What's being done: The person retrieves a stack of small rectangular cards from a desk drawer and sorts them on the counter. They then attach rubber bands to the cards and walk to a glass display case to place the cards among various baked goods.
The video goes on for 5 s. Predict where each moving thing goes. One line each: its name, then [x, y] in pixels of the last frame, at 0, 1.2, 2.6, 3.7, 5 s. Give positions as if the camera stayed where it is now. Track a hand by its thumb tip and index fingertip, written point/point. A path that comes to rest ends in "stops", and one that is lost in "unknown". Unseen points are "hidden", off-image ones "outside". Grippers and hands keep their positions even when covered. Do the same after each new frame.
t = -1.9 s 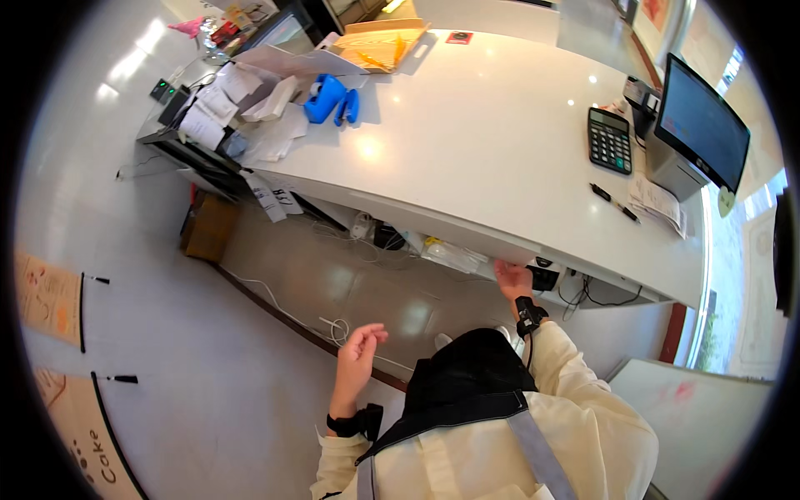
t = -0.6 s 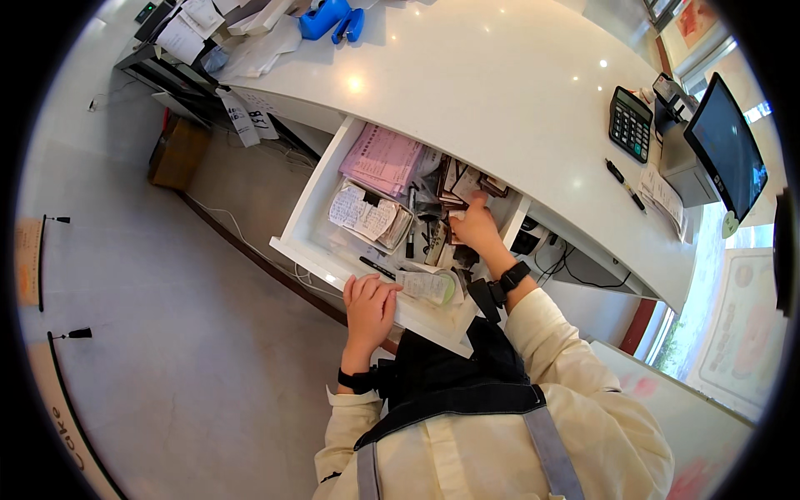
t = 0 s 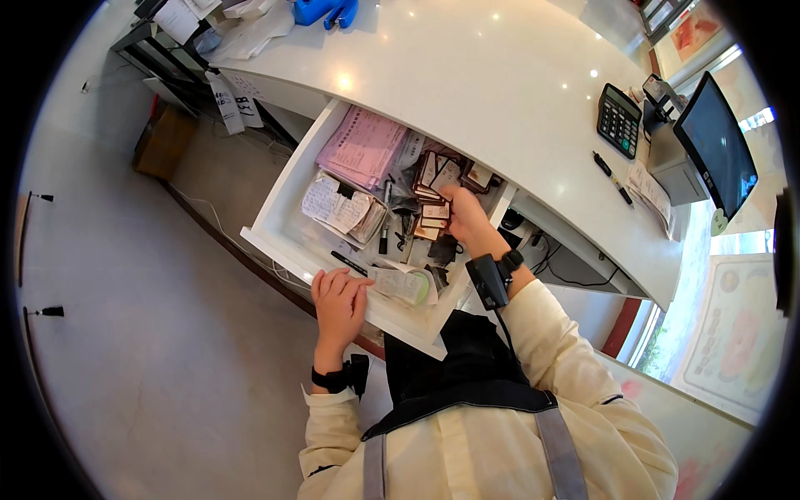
stack of brown-bordered cards: [434, 200] [388, 273] [367, 328] [337, 308] [329, 271]
white paper slip: hidden hidden hidden [397, 261] [406, 241]
left hand: [363, 288]/[369, 284] [361, 283]/[381, 258] [378, 331]/[395, 318] [341, 296]/[351, 264] [318, 262]/[325, 232]
right hand: [438, 186]/[432, 190] [399, 292]/[400, 257] [389, 203]/[386, 180] [413, 274]/[409, 269] [427, 258]/[431, 256]

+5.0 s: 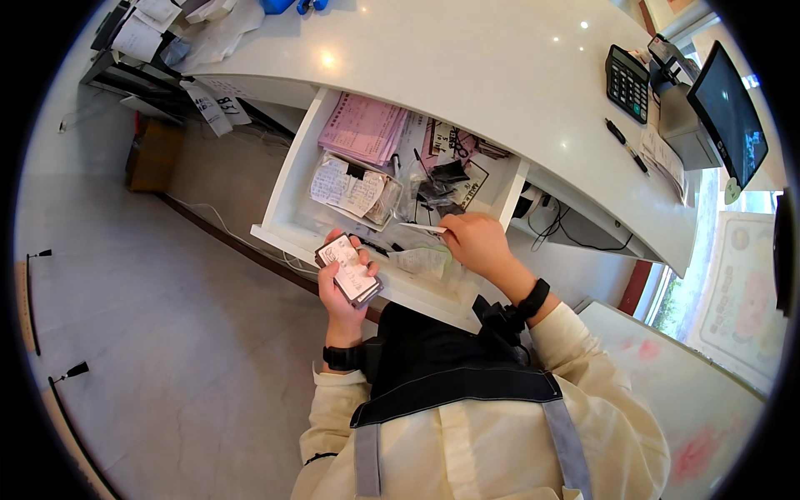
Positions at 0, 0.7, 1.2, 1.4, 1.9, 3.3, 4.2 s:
stack of brown-bordered cards: [348, 269] [345, 281] [345, 283] [344, 281] [322, 268] [361, 57] [350, 36]
pinkish brown-bordered card: hidden hidden hidden hidden hidden [401, 43] [394, 19]
white paper slip: [422, 227] [424, 244] [424, 244] [424, 244] [424, 244] hidden hidden
left hand: [335, 262]/[337, 229] [328, 274]/[336, 240] [332, 276]/[340, 244] [332, 276]/[342, 245] [298, 261]/[307, 225] [377, 58]/[380, 45] [352, 31]/[376, 29]
right hand: [445, 240]/[449, 238] [483, 190]/[480, 179] [463, 210]/[457, 182] [461, 221]/[456, 200] [452, 223]/[442, 205] [422, 45]/[426, 49] [416, 8]/outside

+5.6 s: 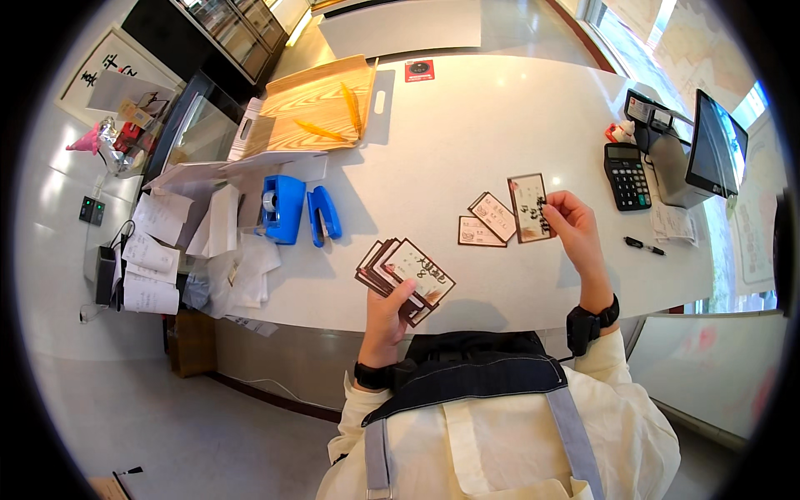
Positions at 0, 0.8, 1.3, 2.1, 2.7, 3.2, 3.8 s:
stack of brown-bordered cards: [406, 278] [385, 271] [383, 270] [404, 272] [410, 275] stops
cream card with black writing: [530, 207] [501, 213] [494, 212] hidden hidden hidden hidden
cream card with bold lettering: hidden hidden [565, 191] [487, 209] hidden hidden hidden
left hand: [412, 283]/[405, 255] [385, 272]/[383, 256] [387, 270]/[384, 253] [407, 279]/[405, 253] [413, 284]/[413, 256] [414, 288]/[413, 260] [420, 283]/[416, 256]
right hand: [544, 206]/[543, 208] [501, 230]/[516, 210] [553, 192]/[551, 188] [504, 195]/[509, 185] [499, 207]/[502, 199] [487, 213]/[488, 214] [505, 208]/[509, 202]

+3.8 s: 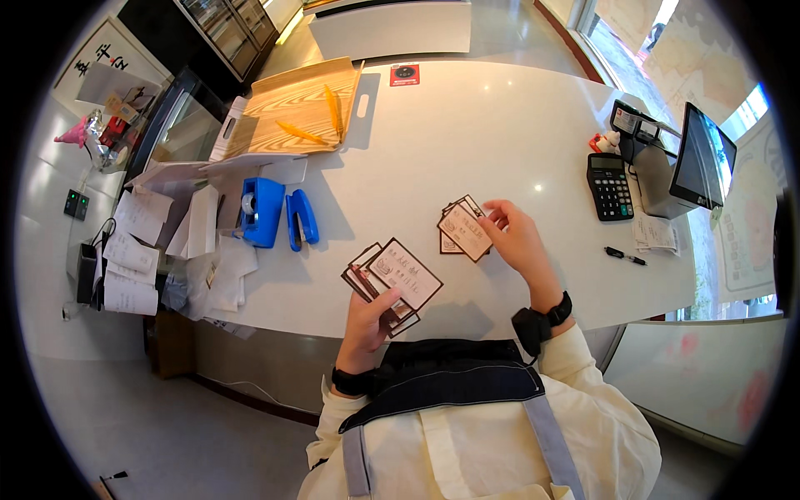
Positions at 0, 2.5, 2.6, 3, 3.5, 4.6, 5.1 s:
right hand: [485, 216]/[489, 211] [475, 221]/[478, 217] [485, 210]/[492, 204] [469, 224]/[471, 222] [461, 233]/[461, 230] [465, 224]/[470, 213] [468, 221]/[474, 211]

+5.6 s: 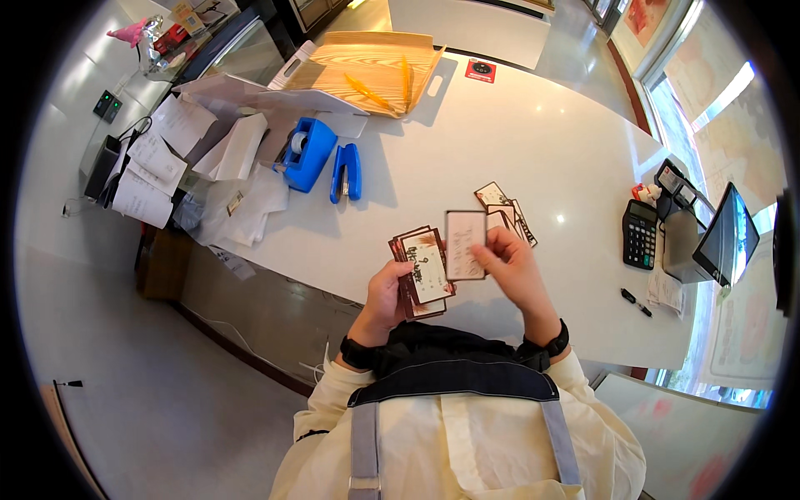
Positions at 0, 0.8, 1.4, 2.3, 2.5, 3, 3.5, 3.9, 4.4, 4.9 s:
pinkish handwritten card: [465, 245] [502, 220] stops
left hand: [408, 263]/[436, 242] [413, 263]/[435, 253] [418, 260]/[439, 253] [416, 255]/[435, 239] [421, 258]/[431, 245] [439, 267]/[448, 259] [425, 262]/[444, 243] [438, 269]/[445, 251] [427, 263]/[439, 246] [412, 253]/[425, 232]
right hand: [472, 248]/[479, 253] [466, 259]/[470, 257] [467, 260]/[472, 258] [502, 240]/[504, 241] [489, 248]/[493, 249] [470, 254]/[472, 249] [538, 228]/[531, 215] [474, 248]/[467, 238] [488, 247]/[482, 234] [504, 270]/[501, 273]

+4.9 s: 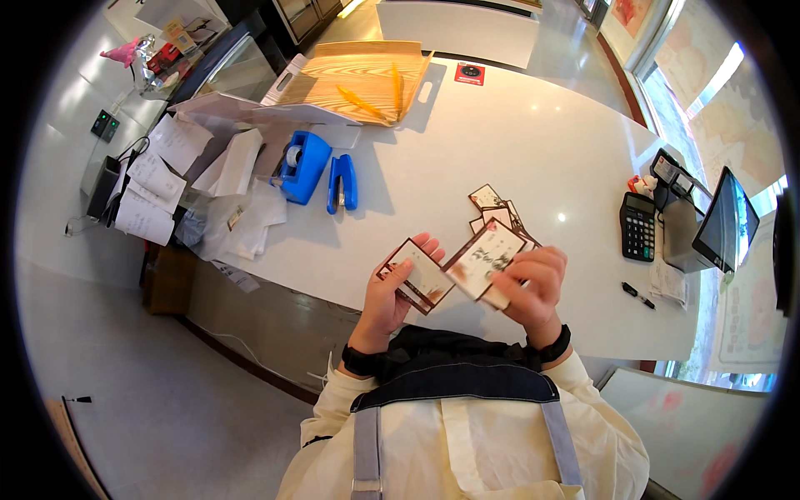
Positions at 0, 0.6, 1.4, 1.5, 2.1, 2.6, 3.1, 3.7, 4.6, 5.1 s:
stack of brown-bordered cards: [414, 275] [412, 264] [395, 265] [384, 270] [380, 274] [467, 276] [472, 266] [507, 272] [505, 275] [478, 276]
blank cream brown-bordered card: hidden hidden [457, 249] [446, 209] [369, 218] stops
cream price card marked 9.9: hidden hidden hidden hidden hidden [395, 263] [386, 262] [353, 248] [353, 243] [358, 242]
left hand: [410, 259]/[422, 237] [405, 258]/[413, 236] [387, 256]/[391, 236] [368, 257]/[376, 245] [370, 254]/[380, 245] [365, 252]/[376, 226] [350, 257]/[369, 246] [328, 252]/[332, 238] [335, 256]/[324, 243] [459, 290]/[475, 247]
right hand: [500, 271]/[497, 274] [483, 284]/[477, 295] [480, 262]/[475, 260] [464, 216]/[461, 209] [401, 263]/[402, 257] [487, 295]/[486, 301] [490, 287]/[484, 291] [513, 287]/[517, 296] [514, 289]/[513, 297] [493, 290]/[492, 287]

